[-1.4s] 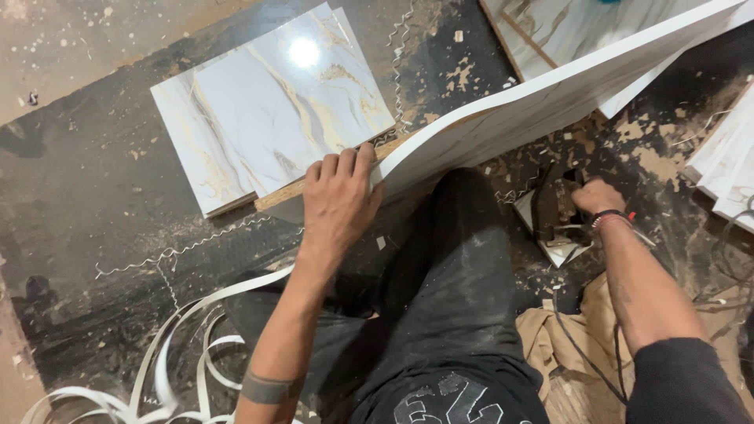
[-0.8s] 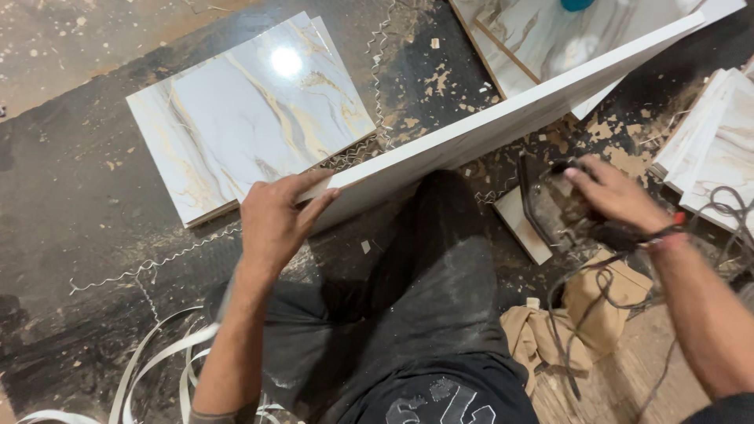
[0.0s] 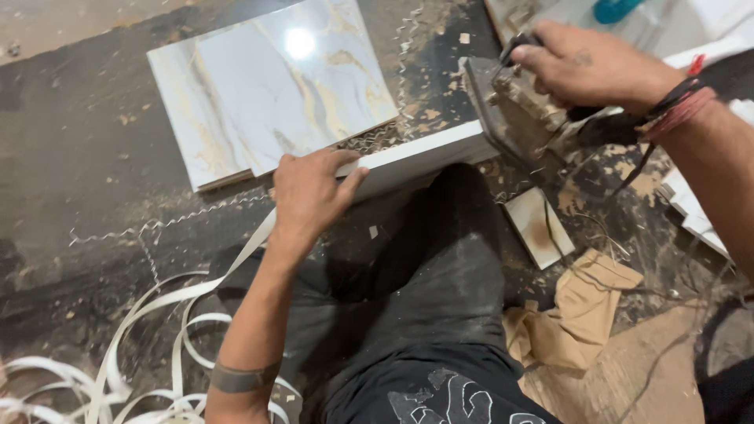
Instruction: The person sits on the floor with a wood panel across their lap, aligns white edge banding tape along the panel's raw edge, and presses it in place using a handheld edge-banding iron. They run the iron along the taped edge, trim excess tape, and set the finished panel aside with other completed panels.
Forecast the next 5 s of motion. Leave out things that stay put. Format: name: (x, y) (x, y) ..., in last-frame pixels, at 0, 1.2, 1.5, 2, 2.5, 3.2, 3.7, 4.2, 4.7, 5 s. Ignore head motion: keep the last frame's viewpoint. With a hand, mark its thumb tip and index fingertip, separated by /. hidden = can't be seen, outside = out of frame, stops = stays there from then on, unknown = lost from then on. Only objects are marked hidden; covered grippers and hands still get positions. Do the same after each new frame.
long marble-patterned panel: (483, 139) (508, 127) (478, 149) (435, 170) (452, 166) (439, 179) (439, 179) (457, 148) (444, 158) (454, 152)
metal iron with black handle: (524, 118) (592, 90) (449, 131) (336, 169) (330, 168) (328, 167) (323, 167) (389, 148) (514, 108) (508, 112)
white edge banding tape: (242, 257) (201, 247) (194, 266) (139, 309) (155, 296) (138, 292) (148, 290) (125, 308) stops
left hand: (366, 170)/(355, 156) (314, 190)/(312, 170) (321, 190)/(316, 171) (280, 184)/(283, 184) (302, 172)/(304, 179) (288, 167)/(288, 169) (263, 206)/(258, 205) (294, 201)/(280, 168) (313, 183)/(299, 173) (306, 197)/(291, 182)
right hand: (516, 53)/(538, 64) (608, 25)/(606, 43) (443, 82)/(451, 97) (298, 119)/(320, 136) (298, 111)/(317, 126) (298, 106)/(315, 121) (290, 110)/(312, 123) (370, 92)/(386, 110) (525, 46)/(527, 60) (514, 49)/(513, 66)

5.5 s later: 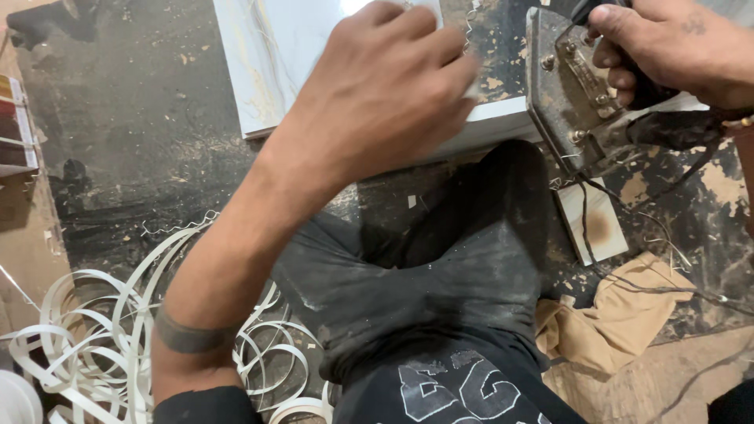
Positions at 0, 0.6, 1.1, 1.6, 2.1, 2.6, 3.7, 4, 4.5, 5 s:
long marble-patterned panel: (516, 121) (481, 131) (613, 96) (508, 123) (554, 110) (510, 125) (494, 120) (487, 128) (473, 130) (534, 119)
metal iron with black handle: (580, 92) (528, 101) (422, 127) (563, 97) (359, 139) (570, 96) (598, 197) (590, 178) (598, 200) (602, 196)
left hand: (459, 92)/(435, 82) (342, 152)/(339, 136) (335, 153)/(332, 135) (338, 148)/(333, 131) (303, 154)/(304, 120) (329, 149)/(326, 135) (298, 152)/(294, 146) (294, 159)/(291, 155) (293, 159)/(289, 154) (310, 161)/(304, 141)
right hand: (598, 15)/(599, 47) (535, 36)/(548, 68) (399, 68)/(418, 88) (580, 32)/(585, 53) (313, 88)/(338, 95) (579, 34)/(582, 59) (619, 155)/(609, 161) (620, 145)/(615, 148) (612, 178)/(615, 176) (661, 42)/(663, 53)

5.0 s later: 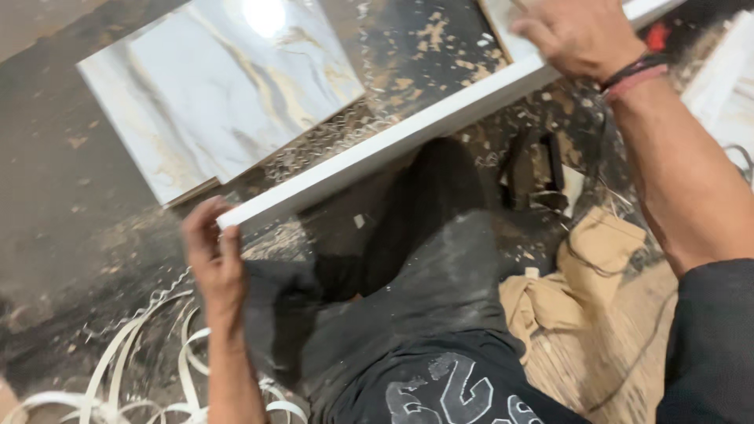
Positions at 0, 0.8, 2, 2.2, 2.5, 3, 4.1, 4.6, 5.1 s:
long marble-patterned panel: (442, 121) (434, 123) (256, 210) (278, 195) (290, 204) (262, 216) (283, 215) (291, 199) (304, 195)
flat slotted metal blade: hidden hidden hidden hidden hidden hidden (309, 131) (231, 159) (154, 187)
left hand: (232, 225)/(218, 207) (273, 203)/(261, 186) (87, 242)/(90, 245) (92, 236)/(87, 227) (257, 190)/(214, 147) (346, 114)/(317, 77) (323, 143)/(325, 98) (252, 175)/(279, 148) (268, 184)/(285, 177)
right hand: (538, 15)/(545, 22) (264, 146)/(253, 124) (421, 81)/(419, 48) (499, 74)/(490, 80) (448, 170)/(445, 161) (359, 197)/(357, 185) (496, 66)/(494, 53) (528, 52)/(493, 69) (532, 62)/(490, 79)

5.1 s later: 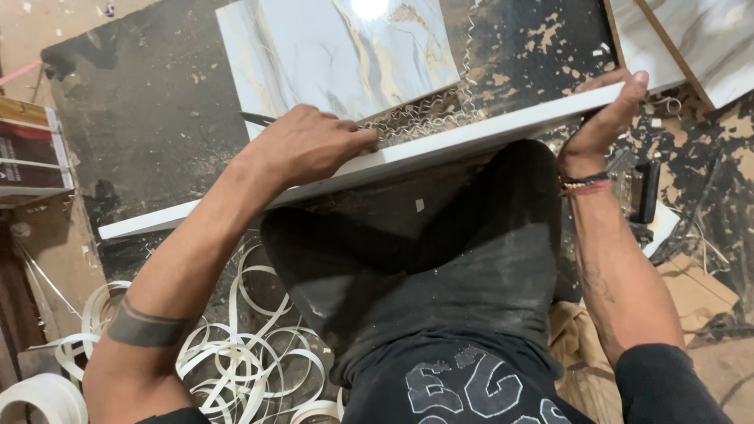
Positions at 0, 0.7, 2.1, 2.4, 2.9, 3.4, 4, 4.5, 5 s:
long marble-patterned panel: (377, 165) (348, 174) (385, 168) (462, 144) (441, 147) (450, 148) (391, 177) (375, 160) (462, 145)
flat slotted metal blade: (259, 120) (517, 61) (556, 16) (715, 15) outside (418, 66) (226, 142) (404, 170) (442, 283)
left hand: (353, 142)/(368, 139) (626, 40)/(656, 13) (338, 181)/(315, 165) (374, 167)/(367, 130) (261, 198)/(239, 173) (270, 201)/(250, 177) (284, 196)/(198, 180) (277, 193)/(256, 175) (294, 204)/(279, 186)
right hand: (655, 74)/(600, 86) (658, 81)/(609, 47) outside (602, 62)/(567, 60) (572, 74)/(536, 85) (444, 116)/(420, 129) (233, 185)/(228, 190) (429, 161)/(423, 150) (437, 245)/(422, 217)

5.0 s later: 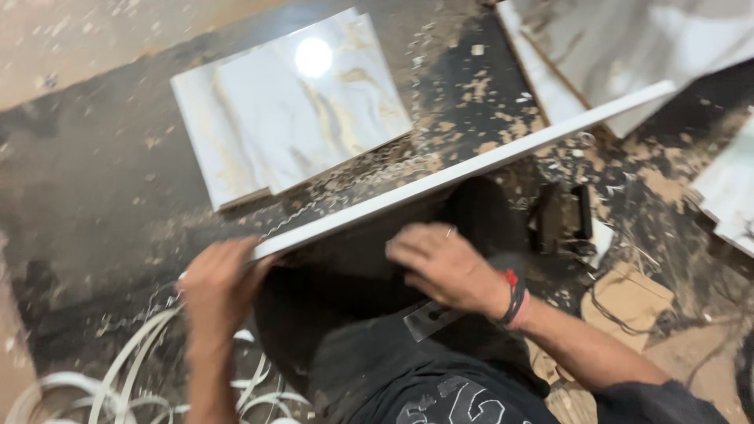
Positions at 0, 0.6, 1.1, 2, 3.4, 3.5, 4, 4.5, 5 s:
long marble-patterned panel: (436, 188) (436, 210) (476, 204) (482, 167) (596, 67) stops
flat slotted metal blade: (430, 318) (448, 313) stops
left hand: (272, 259)/(254, 243) (253, 306)/(248, 280) (343, 296)/(378, 267) (443, 302)/(464, 274) (397, 313)/(395, 311) (406, 325)/(407, 321) (438, 336)/(439, 334) (460, 327)/(462, 326) (425, 300)/(429, 295)
right hand: (416, 282)/(399, 257) (494, 237)/(481, 229) (554, 268)/(548, 253) (502, 309)/(492, 291) (464, 237)/(463, 227) (460, 243)/(459, 232) (453, 278)/(451, 263) (418, 319)/(412, 307) (447, 332)/(430, 311)

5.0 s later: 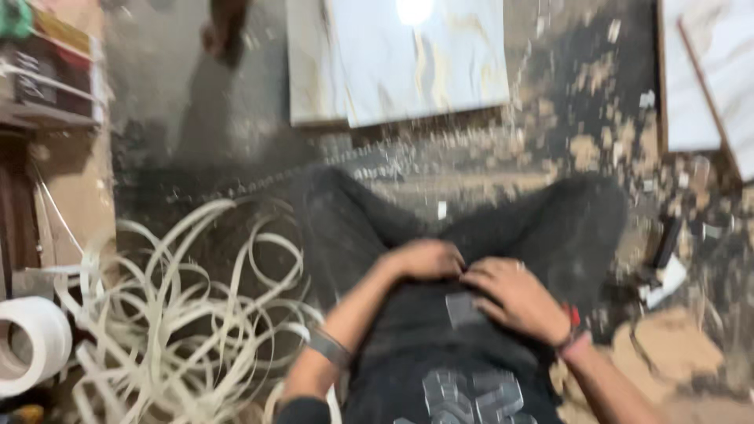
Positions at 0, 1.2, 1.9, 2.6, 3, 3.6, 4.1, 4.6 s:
white edge banding tape: (200, 214) (189, 238) (291, 273) (290, 278) (295, 275) (305, 152) (326, 134) (280, 150)
small square marble-patterned panel: (422, 53) (422, 53) (430, 77) (440, 77) (474, 133) (500, 146) (504, 139) (494, 130)
left hand: (458, 273)/(463, 269) (251, 190)/(249, 193) (384, 240)/(383, 229) (375, 241)/(370, 223) (370, 234)/(366, 220) (477, 132)/(485, 103) (478, 130)/(491, 94) (401, 119)/(401, 112)
right hand: (473, 307)/(463, 282) (471, 219)/(463, 198) (441, 187)/(430, 147) (478, 140)/(454, 108) (539, 119)/(544, 93) (521, 129)/(522, 105) (495, 124)/(500, 95) (602, 111)/(605, 94)

